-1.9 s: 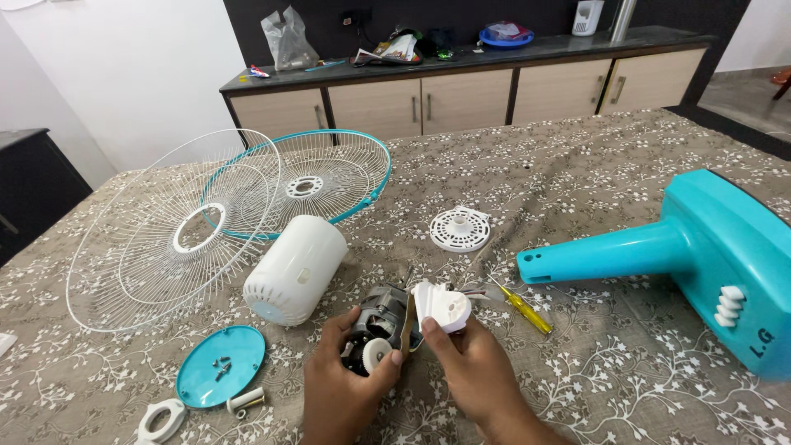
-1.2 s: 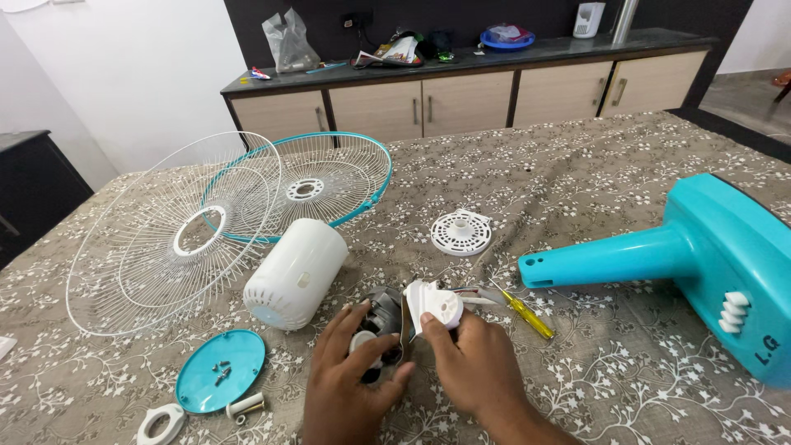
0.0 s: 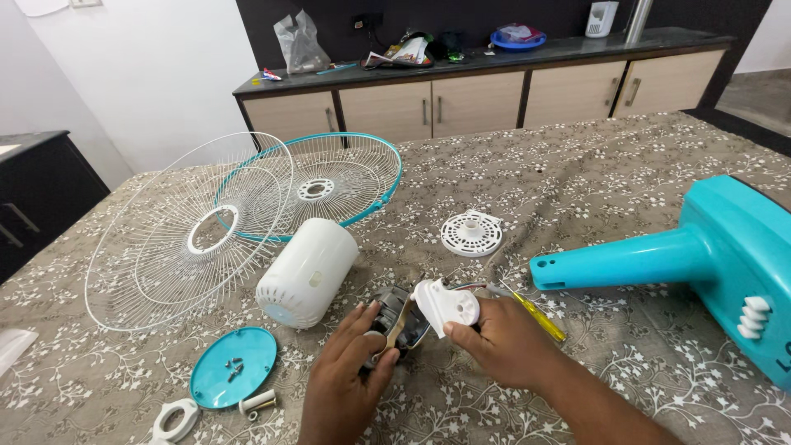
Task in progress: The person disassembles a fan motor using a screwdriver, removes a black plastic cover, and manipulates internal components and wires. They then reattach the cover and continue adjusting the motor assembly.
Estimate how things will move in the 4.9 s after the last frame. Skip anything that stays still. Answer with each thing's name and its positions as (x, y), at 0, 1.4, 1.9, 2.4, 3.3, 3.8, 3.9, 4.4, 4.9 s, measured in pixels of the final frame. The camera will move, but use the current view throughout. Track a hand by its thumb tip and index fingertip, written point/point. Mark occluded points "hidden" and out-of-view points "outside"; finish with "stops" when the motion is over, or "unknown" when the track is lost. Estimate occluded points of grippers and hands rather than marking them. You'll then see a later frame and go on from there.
grey fan motor with white bracket: (394, 324) (385, 330) (396, 333) (404, 332) (410, 341) (392, 337) (399, 336) (398, 335) (394, 332)
left hand: (395, 351)/(381, 345) (394, 364)/(361, 315) (415, 375)/(373, 302) (425, 378)/(387, 308) (404, 398)/(389, 314) (409, 380)/(374, 309) (416, 382)/(382, 310) (423, 387)/(400, 314) (430, 385)/(412, 327)
right hand: (445, 325)/(458, 318) (407, 348)/(402, 363) (418, 361)/(417, 374) (423, 350)/(419, 369) (467, 322)/(465, 304) (428, 356)/(437, 375) (422, 351)/(420, 387) (422, 351)/(417, 381) (426, 348)/(421, 379)

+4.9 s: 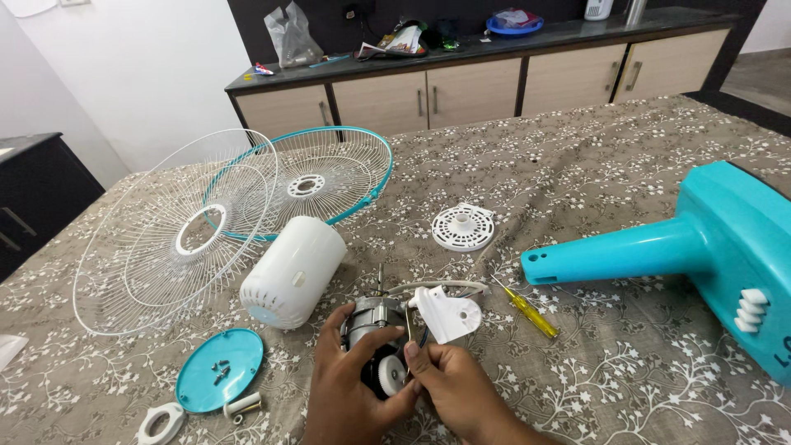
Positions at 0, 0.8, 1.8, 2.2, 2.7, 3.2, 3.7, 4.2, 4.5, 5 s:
grey fan motor with white bracket: (377, 331) (384, 333) (390, 332) (393, 332) (399, 330) (398, 332) (393, 326) (392, 327) (392, 334) (392, 334)
left hand: (412, 386)/(394, 327) (377, 390)/(373, 335) (399, 387)/(384, 317) (413, 388)/(404, 332) (408, 394)/(409, 331) (419, 403)/(406, 337) (441, 422)/(428, 375) (403, 370)/(407, 355) (327, 336)/(328, 332) (336, 353)/(332, 342)
right hand: (411, 347)/(407, 379) (448, 322)/(446, 305) (449, 333)/(458, 326) (453, 358)/(465, 358) (465, 382)/(498, 382) (486, 388)/(486, 376) (437, 379)/(425, 372) (441, 370)/(424, 366) (482, 316)/(482, 311) (534, 313)/(534, 286)

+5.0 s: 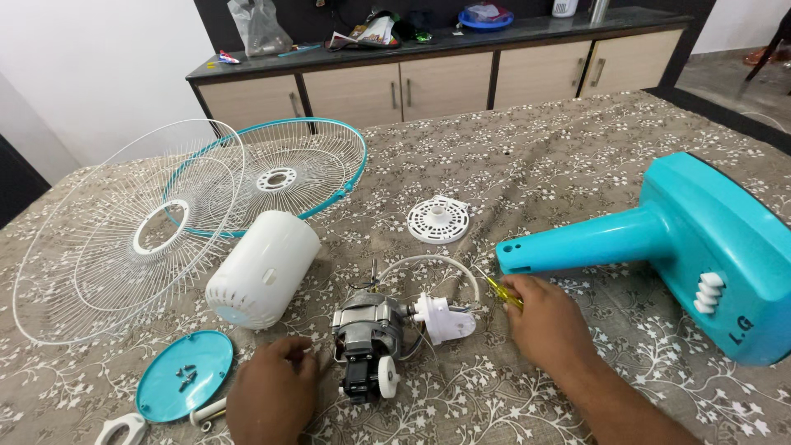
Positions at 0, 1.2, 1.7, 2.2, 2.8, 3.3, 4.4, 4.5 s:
grey fan motor with white bracket: (368, 334) (371, 330) (382, 334) (384, 340) (389, 337) (395, 355) stops
yellow-handled screwdriver: (506, 294) (327, 345) (363, 356) (364, 285) (383, 289) (385, 305) (365, 305) (367, 304)
left hand: (310, 356)/(305, 344) (342, 338)/(348, 353) (369, 356)/(370, 346) (367, 297)/(373, 275) (374, 294)/(377, 290) (379, 311)/(377, 310) (353, 312)/(360, 305) (354, 310)/(360, 305)
right hand: (507, 306)/(507, 279) (427, 353)/(433, 285) (445, 339)/(443, 312) (454, 315)/(448, 319) (471, 303)/(441, 301) (438, 347)/(425, 293) (443, 317)/(442, 296) (444, 316)/(443, 296)

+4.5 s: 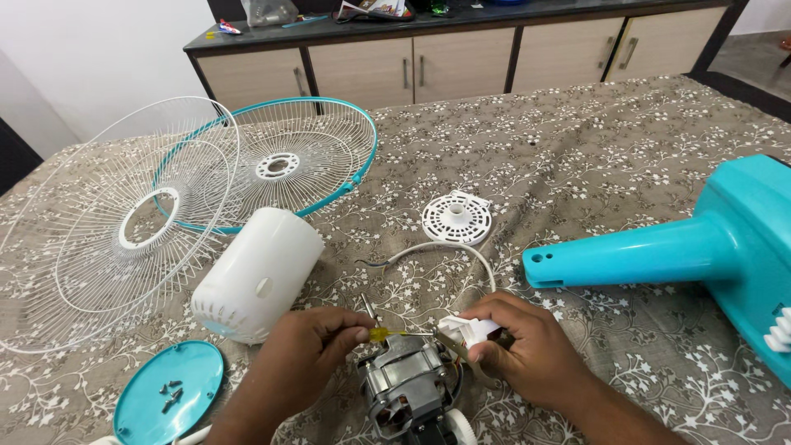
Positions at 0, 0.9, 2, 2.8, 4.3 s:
left hand: (363, 336)/(370, 327) (364, 334)/(372, 329) (361, 315)/(349, 316) (362, 330)/(346, 317) (365, 334)/(346, 347)
right hand: (474, 355)/(468, 319) (473, 353)/(468, 319) (474, 351)/(471, 328) (472, 357)/(475, 333) (480, 371)/(479, 341)

